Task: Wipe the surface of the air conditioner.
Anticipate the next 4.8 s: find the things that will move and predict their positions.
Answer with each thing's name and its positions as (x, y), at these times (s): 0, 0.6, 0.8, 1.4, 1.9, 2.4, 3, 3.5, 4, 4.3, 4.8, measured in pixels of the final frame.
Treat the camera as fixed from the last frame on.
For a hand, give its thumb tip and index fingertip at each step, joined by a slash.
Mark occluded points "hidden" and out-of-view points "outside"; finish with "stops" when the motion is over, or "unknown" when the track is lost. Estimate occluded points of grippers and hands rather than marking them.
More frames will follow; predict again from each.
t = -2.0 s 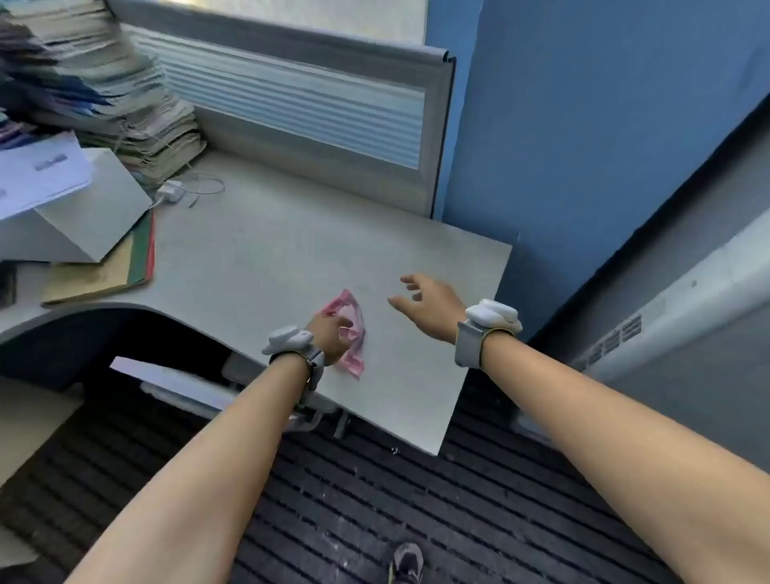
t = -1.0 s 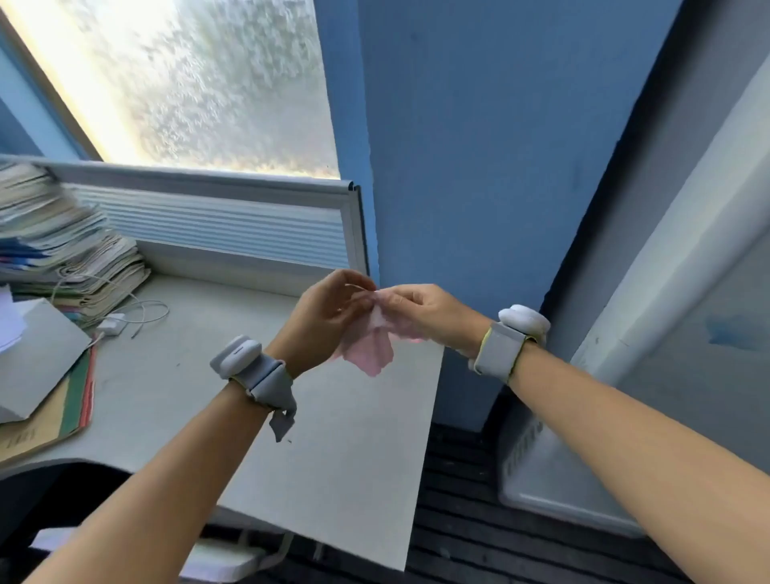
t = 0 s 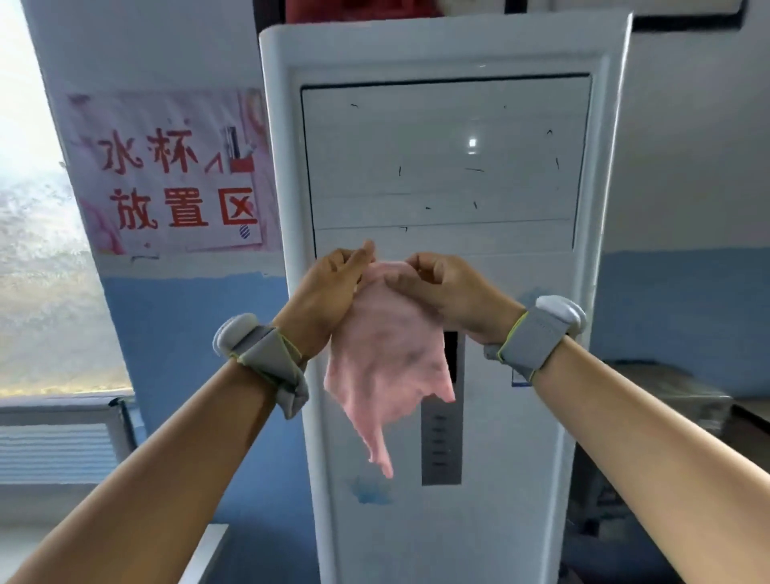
pink cloth: (387, 355) (404, 241) (347, 173) (373, 134) (343, 148) (367, 131) (387, 143) (529, 150) (496, 148) (513, 147) (479, 131)
left hand: (374, 242)/(379, 271) (370, 183)/(394, 194) (324, 117)/(323, 123) (433, 145)/(385, 105) (398, 156)/(352, 118) (424, 144)/(377, 100) (442, 166)/(406, 120) (570, 179)/(566, 126) (542, 171)/(520, 116) (563, 173)/(541, 118) (532, 158)/(517, 104)
right hand: (387, 276)/(393, 287) (454, 181)/(456, 191) (517, 139)/(513, 135) (562, 136)/(609, 94) (574, 131)/(615, 96) (581, 131)/(616, 96) (580, 132)/(614, 98) (598, 129)/(613, 97) stops

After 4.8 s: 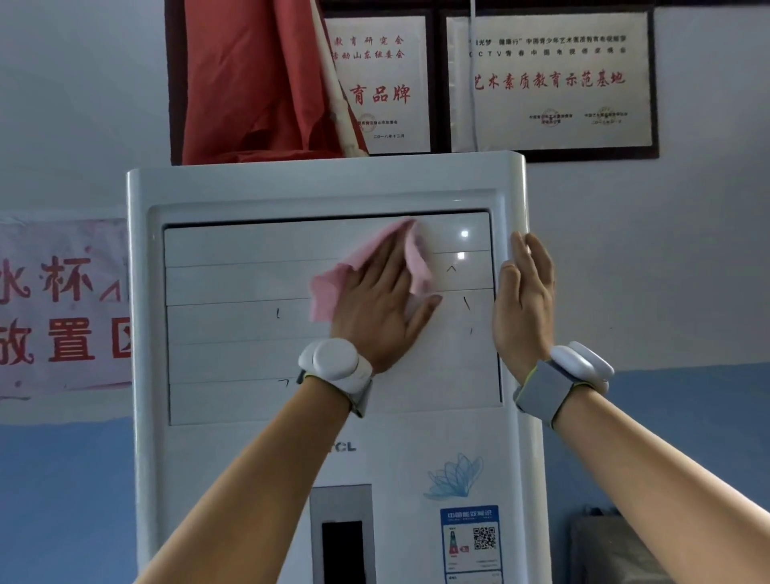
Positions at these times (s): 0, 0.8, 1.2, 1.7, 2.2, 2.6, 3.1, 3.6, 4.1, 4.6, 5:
pink cloth: (371, 265) (406, 287) (435, 319) (436, 350) (366, 335) (305, 342) (244, 344) (246, 344) (218, 348) (268, 362) (323, 373)
left hand: (435, 294)/(413, 235) (466, 339)/(451, 270) (480, 372)/(475, 306) (484, 408)/(477, 340) (442, 369)/(401, 296) (376, 365)/(325, 302) (312, 355)/(265, 300) (311, 354)/(268, 302) (293, 355)/(241, 304) (334, 390)/(287, 326) (384, 409)/(344, 332)

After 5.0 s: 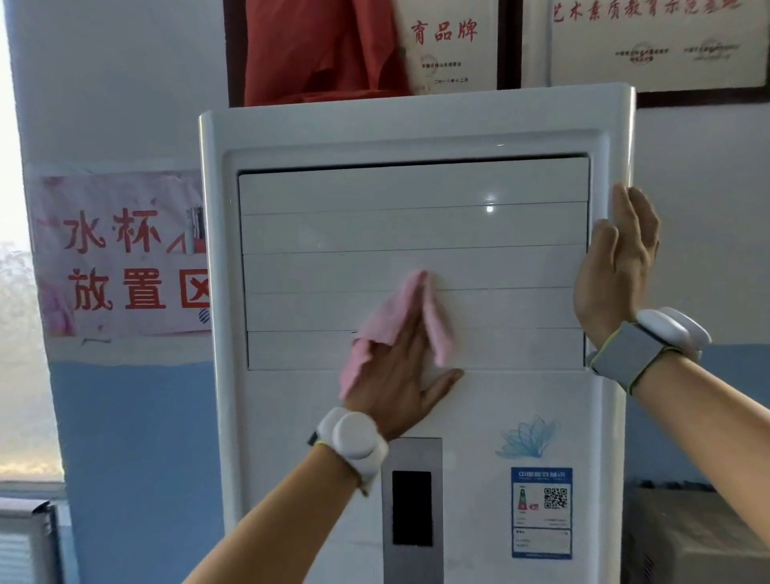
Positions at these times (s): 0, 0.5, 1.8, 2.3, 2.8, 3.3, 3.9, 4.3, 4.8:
pink cloth: (397, 328) (405, 338) (368, 338) (310, 323) (271, 331) (285, 336) (307, 333) (462, 335) (418, 257)
left hand: (459, 367)/(420, 287) (467, 380)/(428, 300) (435, 379)/(393, 302) (339, 371)/(355, 313) (305, 375)/(312, 317) (324, 379)/(327, 316) (340, 376)/(348, 321) (515, 398)/(503, 322) (474, 311)/(456, 242)
right hand: (607, 224)/(617, 188) (605, 226)/(619, 188) (603, 228)/(622, 190) (603, 226)/(619, 189) (572, 233)/(621, 193) (501, 367)/(563, 238) (506, 367)/(564, 241) (543, 329)/(595, 230) (624, 290)/(633, 213)

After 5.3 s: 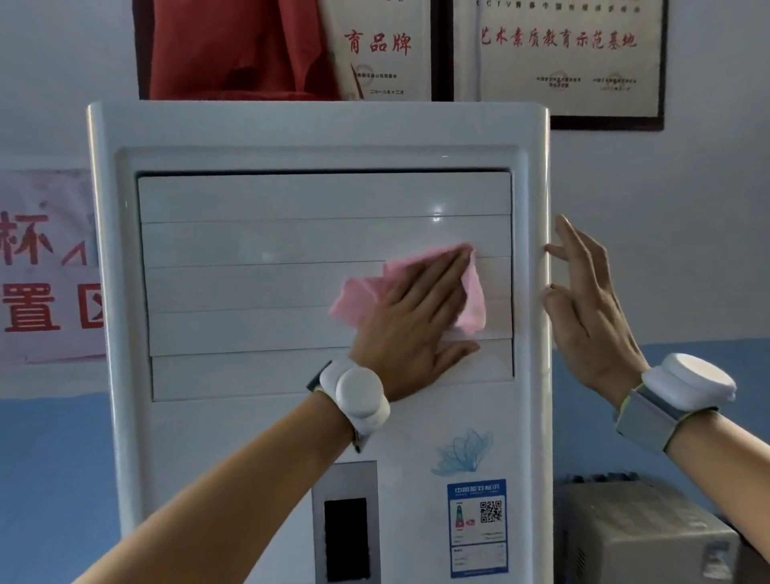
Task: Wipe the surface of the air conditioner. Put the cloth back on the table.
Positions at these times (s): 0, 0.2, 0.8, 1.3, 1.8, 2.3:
pink cloth: (415, 287) (459, 399) (286, 412) (192, 545) outside outside
left hand: (475, 336)/(461, 269) (457, 422)/(486, 413) (271, 377)/(291, 367) (198, 464)/(211, 453) outside outside
right hand: (553, 287)/(557, 220) (532, 274)/(542, 229) (326, 347)/(310, 356) (217, 467)/(210, 451) outside outside

